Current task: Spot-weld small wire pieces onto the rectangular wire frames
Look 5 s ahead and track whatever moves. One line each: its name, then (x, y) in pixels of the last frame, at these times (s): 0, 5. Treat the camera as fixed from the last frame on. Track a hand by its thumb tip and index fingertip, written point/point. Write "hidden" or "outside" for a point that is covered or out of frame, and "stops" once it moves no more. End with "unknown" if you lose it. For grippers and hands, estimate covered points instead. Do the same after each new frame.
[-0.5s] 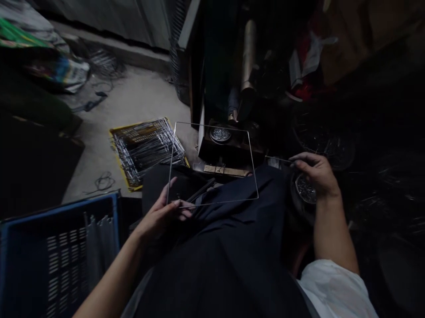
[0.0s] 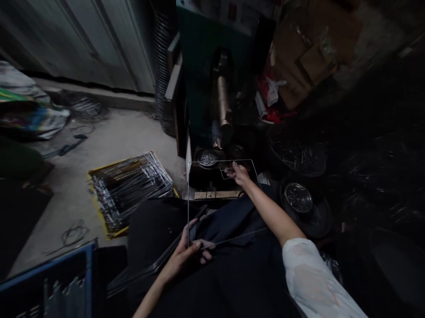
rectangular wire frame: (224, 200) (210, 192)
small U-shaped wire piece: (229, 172) (216, 153)
left hand: (202, 240)/(196, 220) (198, 244)/(174, 218)
right hand: (234, 161)/(234, 165) (296, 213)/(294, 207)

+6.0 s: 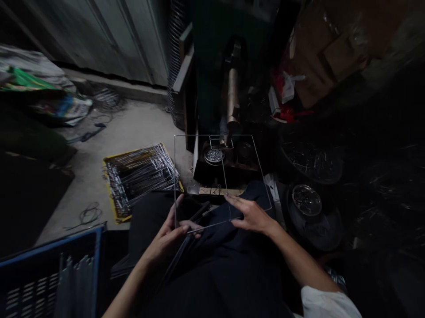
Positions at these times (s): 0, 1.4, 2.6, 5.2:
rectangular wire frame: (220, 179) (218, 164) (214, 121) (224, 180)
small U-shaped wire piece: (218, 142) (221, 132) (214, 92) hidden
straight wire crossbar: (226, 181) (226, 169) (220, 123) hidden
left hand: (189, 224)/(180, 199) (187, 201)/(183, 177) (193, 142)/(187, 127) (209, 187)/(206, 191)
right hand: (235, 222)/(224, 196) (229, 209)/(220, 183) (231, 148)/(228, 140) unknown

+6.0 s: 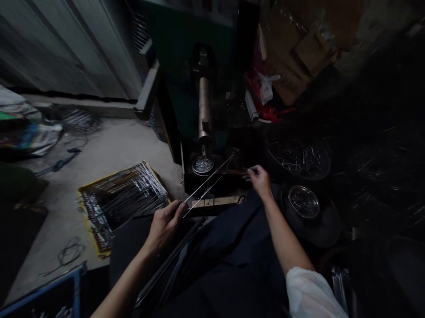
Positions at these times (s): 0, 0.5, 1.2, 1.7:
rectangular wire frame: (209, 181) (192, 185) (191, 184) (190, 182)
short wire piece: (248, 172) (210, 170) (207, 166) (206, 162)
left hand: (186, 205)/(185, 212) (169, 212)/(171, 221) stops
right hand: (249, 169)/(250, 171) (211, 167)/(213, 168) (208, 167)/(212, 168) (209, 164)/(211, 164)

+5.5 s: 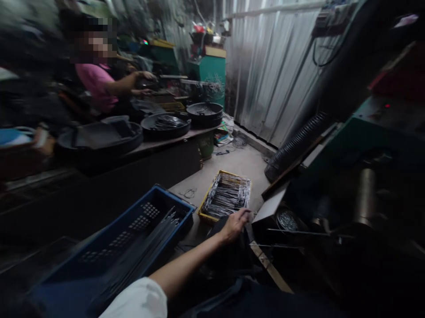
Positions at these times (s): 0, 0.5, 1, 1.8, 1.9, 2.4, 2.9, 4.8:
rectangular wire frame: (297, 237) (298, 238) (298, 239) (323, 238) (327, 236) (337, 234) (339, 232) hidden
left hand: (251, 215)/(254, 213) (279, 241)/(270, 239) (272, 243)/(269, 242) (283, 240)/(282, 243) (285, 240)/(284, 242) (297, 239)/(295, 242) (301, 237)/(300, 239) (239, 202)/(240, 205)

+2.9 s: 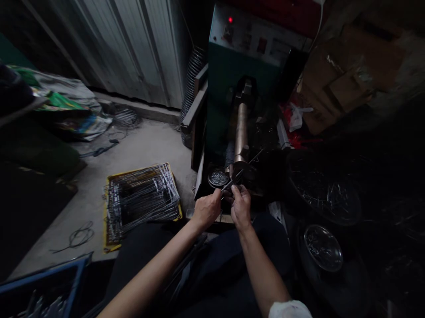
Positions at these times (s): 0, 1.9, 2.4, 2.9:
rectangular wire frame: (239, 173) hidden (121, 197) hidden
left hand: (217, 196)/(219, 198) (130, 218)/(133, 220) (92, 217)/(99, 217) (110, 227)/(113, 229)
right hand: (232, 185)/(234, 187) (246, 238)/(246, 235) (267, 224)/(271, 223) (264, 222)/(266, 222)

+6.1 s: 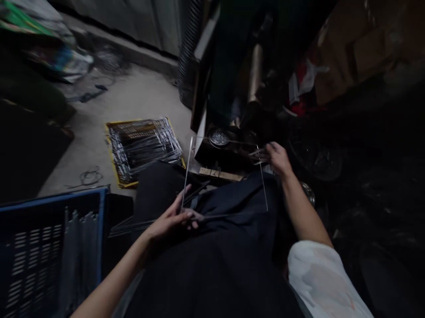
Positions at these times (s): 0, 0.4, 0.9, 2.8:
rectangular wire frame: (224, 177) (226, 176) (228, 180) (238, 178)
small U-shaped wire piece: (270, 154) (233, 153) (232, 150) (245, 140)
left hand: (193, 214)/(188, 189) (200, 210)/(194, 186) (203, 211)/(196, 190) (208, 211)/(205, 188)

